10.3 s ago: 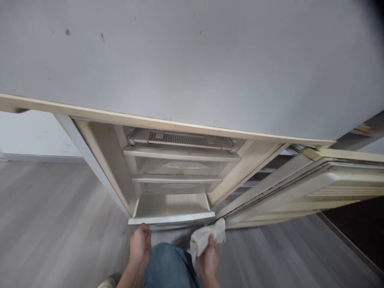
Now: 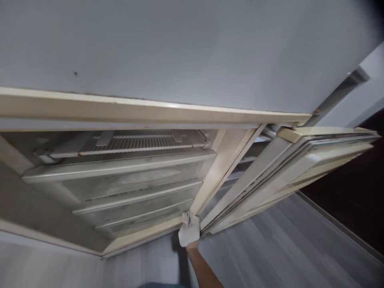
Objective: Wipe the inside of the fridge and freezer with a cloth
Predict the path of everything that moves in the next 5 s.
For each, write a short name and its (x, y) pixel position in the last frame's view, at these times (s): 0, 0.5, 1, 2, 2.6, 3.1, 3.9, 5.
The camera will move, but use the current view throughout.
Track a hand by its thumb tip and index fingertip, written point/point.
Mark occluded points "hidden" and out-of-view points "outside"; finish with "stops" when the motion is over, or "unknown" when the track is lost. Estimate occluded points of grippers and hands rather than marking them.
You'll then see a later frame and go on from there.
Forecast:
white cloth: hidden (191, 244) (231, 268) outside hidden outside hidden hidden
cream ribbed freezer door: (285, 176) (285, 176) (303, 183) (276, 204) (305, 228) (334, 264) (327, 271) (307, 257)

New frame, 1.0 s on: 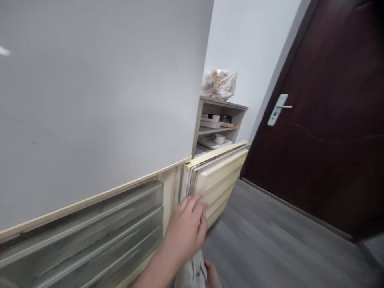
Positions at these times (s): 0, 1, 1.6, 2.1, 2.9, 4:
white cloth: (193, 272) (286, 283) (323, 192) (217, 164) (335, 197) (267, 174)
cream ribbed freezer door: (219, 186) (214, 204) (226, 215) (240, 232) (237, 238) (231, 234)
left hand: (202, 213)/(209, 205) (220, 167)/(213, 149) (211, 177)/(210, 165) (195, 185)/(193, 166) (223, 172)/(219, 166) (237, 166)/(221, 176)
right hand: (198, 252)/(192, 257) (300, 272)/(299, 269) (308, 199)/(309, 183) (191, 163)/(195, 158) (311, 196)/(302, 187) (246, 181)/(244, 171)

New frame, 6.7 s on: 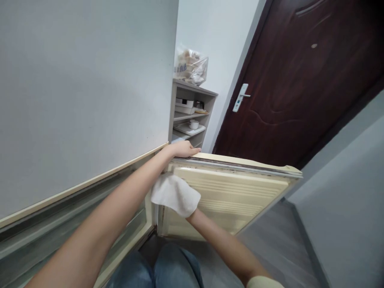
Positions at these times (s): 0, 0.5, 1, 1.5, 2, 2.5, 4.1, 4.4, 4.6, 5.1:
white cloth: hidden hidden (181, 197) (259, 197) (196, 186) (235, 189) (226, 219) (169, 191) (195, 192) hidden
cream ribbed freezer door: (219, 200) (218, 202) (217, 203) (210, 201) (213, 202) (211, 202) (215, 194) (215, 199) (216, 201) (213, 198)

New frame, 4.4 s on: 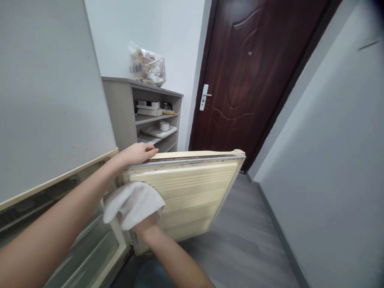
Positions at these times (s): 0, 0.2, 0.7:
white cloth: (134, 203) (166, 196) hidden
right hand: (125, 212)/(128, 194) (152, 199)/(154, 189) unknown

